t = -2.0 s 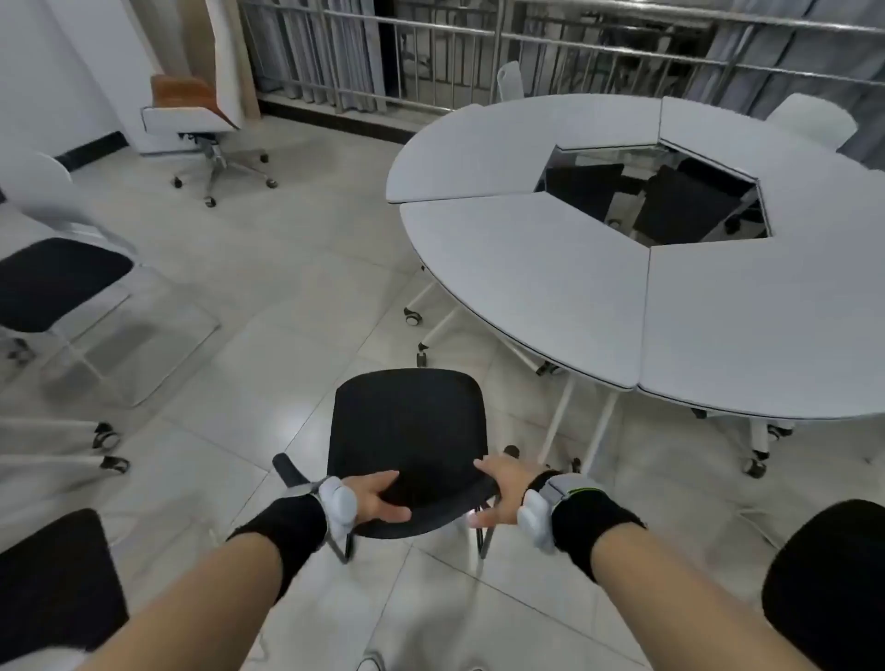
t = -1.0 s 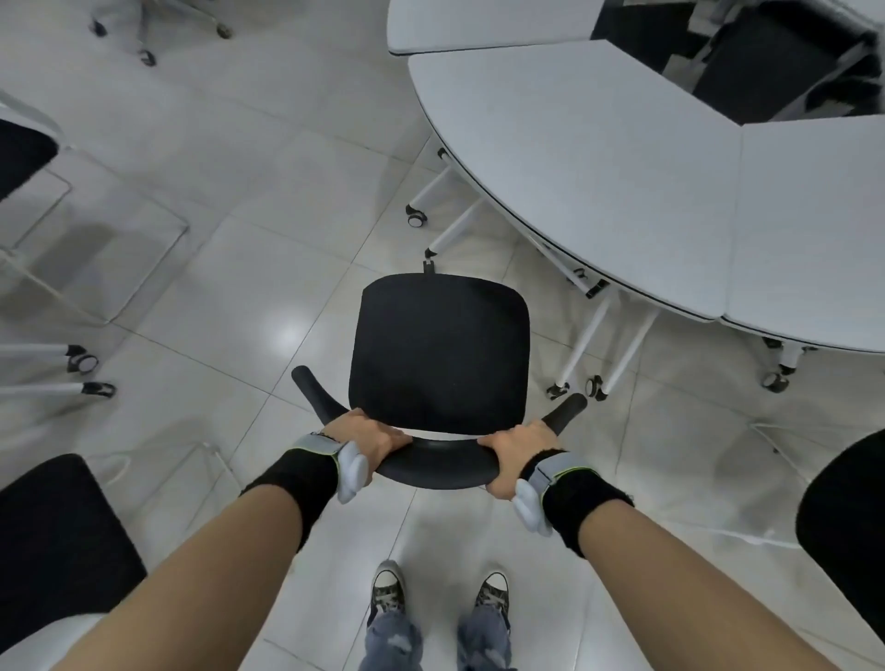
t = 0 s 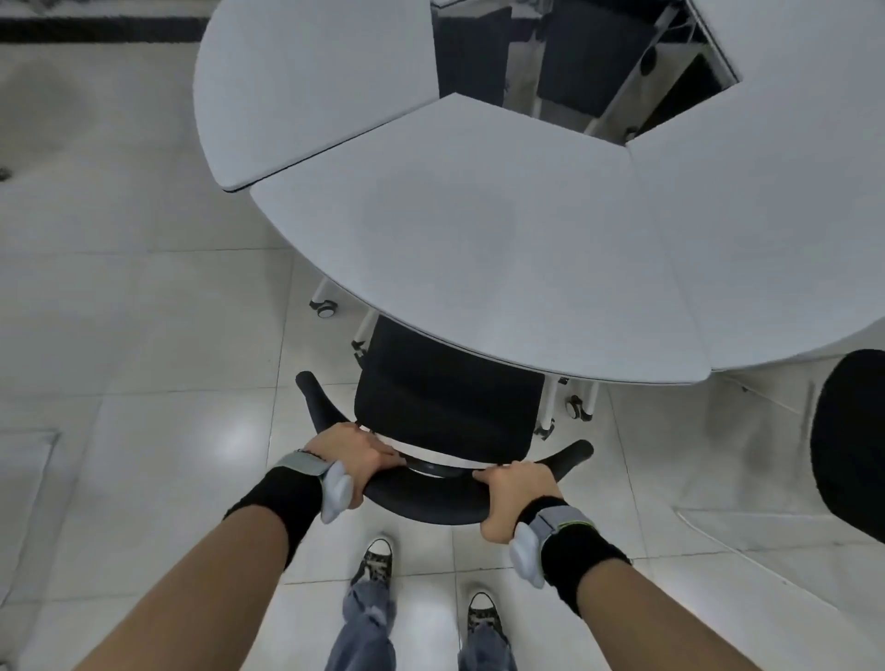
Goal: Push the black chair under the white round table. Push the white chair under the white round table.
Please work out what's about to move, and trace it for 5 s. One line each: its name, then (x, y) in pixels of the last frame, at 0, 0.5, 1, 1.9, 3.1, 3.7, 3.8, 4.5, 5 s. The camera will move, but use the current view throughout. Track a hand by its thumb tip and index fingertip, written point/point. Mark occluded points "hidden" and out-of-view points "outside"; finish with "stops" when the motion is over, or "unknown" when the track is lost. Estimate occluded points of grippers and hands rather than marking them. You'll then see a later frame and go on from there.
black chair: (445, 422) (442, 403) (432, 400) (577, 394) stops
white chair with black seat: (850, 443) (850, 443) (850, 443) (850, 443) (850, 443) (850, 443) (850, 443) outside outside
left hand: (359, 486)/(408, 462) (366, 415)/(411, 401) (372, 385)/(411, 371) (585, 472)/(594, 421) outside outside outside outside outside
right hand: (498, 525)/(488, 498) (483, 464)/(479, 444) (478, 430)/(476, 414) (679, 530)/(702, 471) outside outside outside outside outside

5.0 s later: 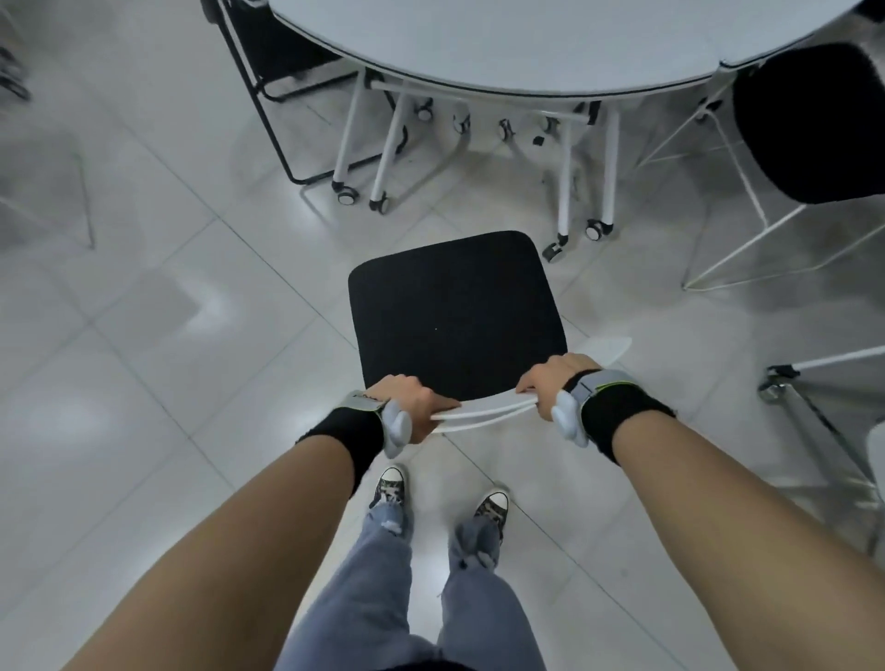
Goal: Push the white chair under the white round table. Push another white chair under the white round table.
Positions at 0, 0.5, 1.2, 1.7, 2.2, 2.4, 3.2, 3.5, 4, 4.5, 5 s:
white chair with black seat: (460, 332) (459, 323) (444, 254) (446, 197) (448, 176) (450, 176) (454, 173) (453, 160) (453, 161) (616, 128) (616, 128)
left hand: (443, 416)/(470, 400) (430, 398)/(442, 396) (385, 277)/(386, 282) (387, 189)/(390, 194) (389, 122)/(390, 128) (394, 112)/(394, 118) (401, 99)/(403, 102) (408, 87)/(403, 85) (404, 99)/(413, 98) (604, 87)/(627, 69) (832, 79)/(839, 75)
right hand: (551, 419)/(519, 401) (544, 394)/(524, 390) (493, 292)/(474, 292) (480, 209)/(462, 214) (477, 147)/(462, 152) (481, 136)/(467, 143) (484, 115)/(470, 128) (490, 99)/(485, 117) (486, 106)/(485, 100) (717, 141)/(728, 116) outside

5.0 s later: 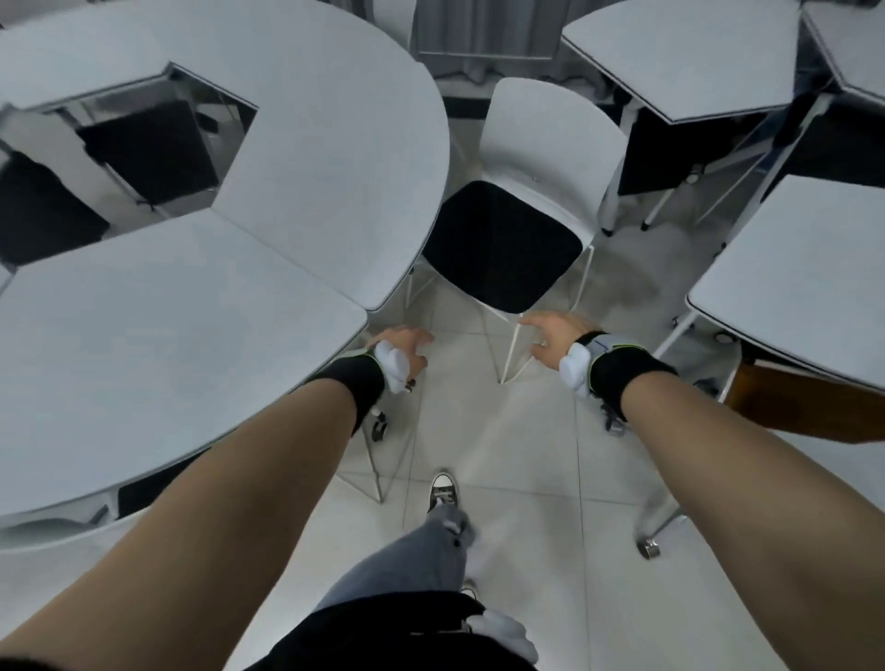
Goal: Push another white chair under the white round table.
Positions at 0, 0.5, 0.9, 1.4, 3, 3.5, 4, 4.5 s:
white chair with black seat: (512, 232) (512, 232) (512, 232) (512, 232) (513, 213) (517, 214) (511, 210) (500, 213)
left hand: (423, 352)/(431, 331) (553, 227)/(558, 216) (569, 179)/(564, 171) (576, 132)/(562, 126) (609, 107)/(580, 118) (613, 119)/(588, 131) (613, 131)/(586, 130) (595, 147)/(574, 144)
right hand: (533, 344)/(523, 317) (634, 208)/(613, 192) (660, 144)/(623, 125) (630, 80)/(608, 76) (562, 77)/(552, 88) (565, 83)/(559, 89) (569, 91)/(566, 93) (565, 96)/(561, 100)

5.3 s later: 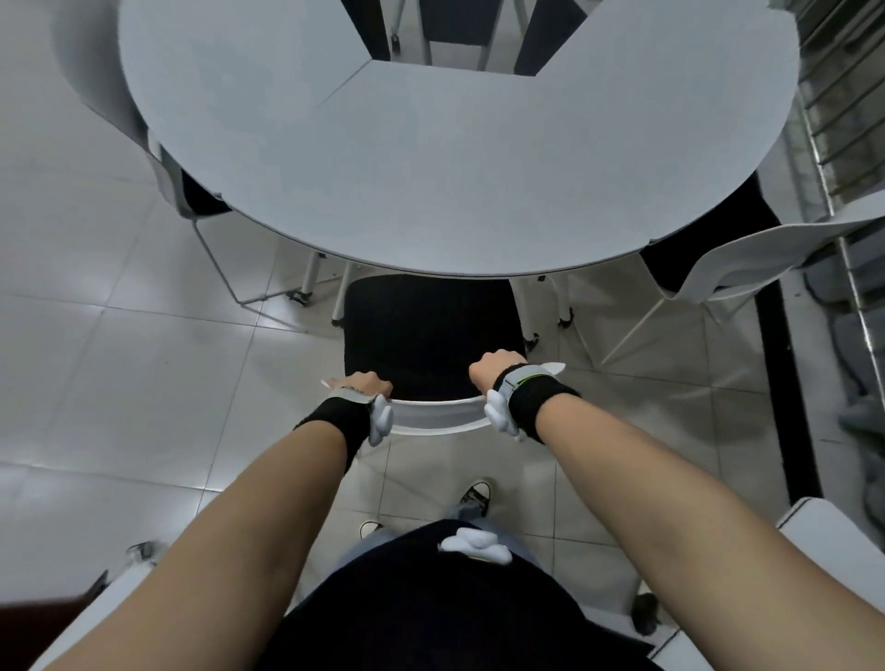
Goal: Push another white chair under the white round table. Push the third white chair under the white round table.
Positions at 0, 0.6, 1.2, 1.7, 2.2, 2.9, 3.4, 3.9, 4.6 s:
white chair with black seat: (434, 349) (414, 327) (408, 322) (415, 321) (416, 322) (438, 324) (473, 340) stops
left hand: (375, 410)/(380, 403) (322, 317)/(326, 322) (333, 292)/(335, 288) (344, 289)/(347, 280) (350, 276)/(355, 271) (406, 294)/(414, 292) (570, 284)/(558, 284) (740, 317)/(722, 307) (838, 252)/(840, 222)
right hand: (492, 379)/(489, 384) (437, 340)/(441, 343) (440, 312)/(436, 312) (453, 303)/(450, 302) (462, 294)/(457, 293) (480, 300)/(497, 300) (628, 308)/(633, 321) (794, 354)/(790, 364) outside

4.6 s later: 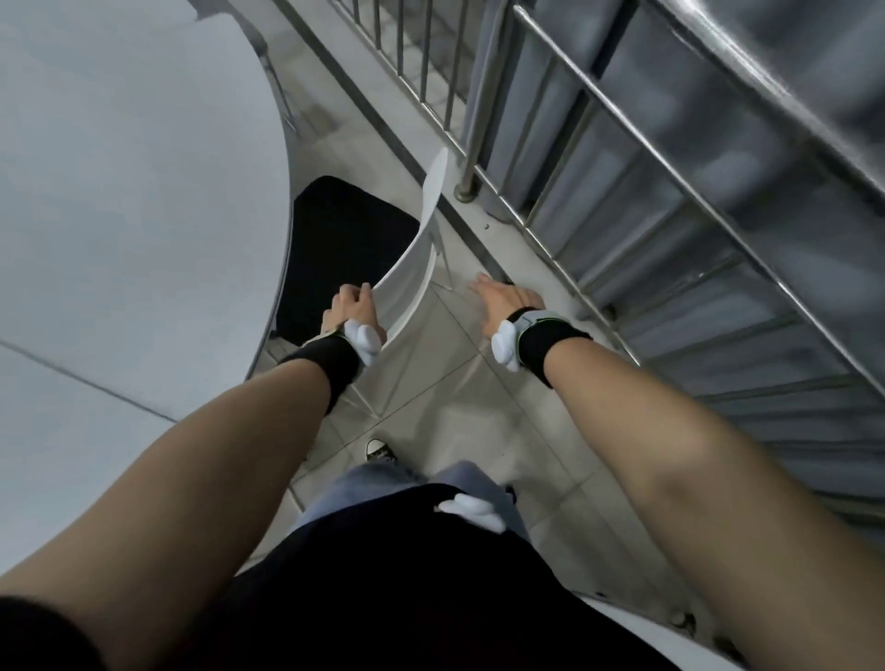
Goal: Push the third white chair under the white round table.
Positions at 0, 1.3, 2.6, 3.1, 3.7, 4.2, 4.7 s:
white chair with black seat: (357, 263) (367, 258) (365, 253) (360, 246) (363, 231) (350, 228) (339, 228)
left hand: (377, 335)/(366, 290) (425, 287)/(417, 294) (420, 271)/(417, 277) (413, 252)/(413, 254) (427, 222)/(424, 217) (404, 217)/(404, 221) (371, 211)/(371, 219)
right hand: (494, 337)/(469, 287) (476, 177)/(452, 194) (443, 157)/(441, 164) (430, 146)/(434, 140) (426, 117)/(422, 100) (393, 100)/(392, 90) (358, 104)/(359, 110)

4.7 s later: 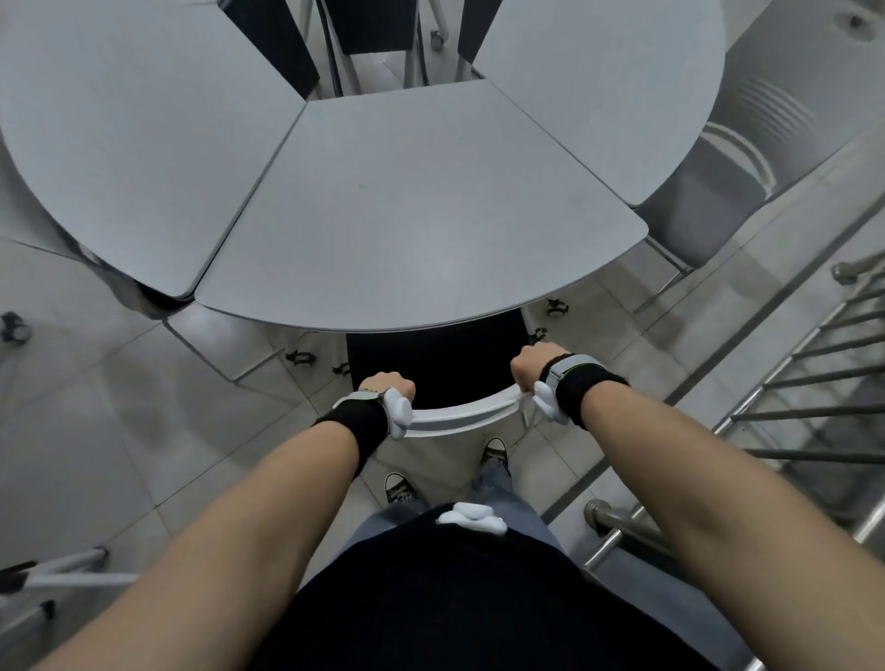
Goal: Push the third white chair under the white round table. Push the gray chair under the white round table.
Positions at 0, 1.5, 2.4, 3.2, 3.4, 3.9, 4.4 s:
white chair with black seat: (445, 374) (446, 367) (469, 355) (523, 345) stops
left hand: (387, 414)/(391, 413) (378, 381)/(383, 382) unknown
right hand: (533, 383)/(533, 384) (525, 358)/(521, 358) (536, 370)/(528, 362) (787, 319)/(768, 308) (821, 288)/(803, 274) outside outside

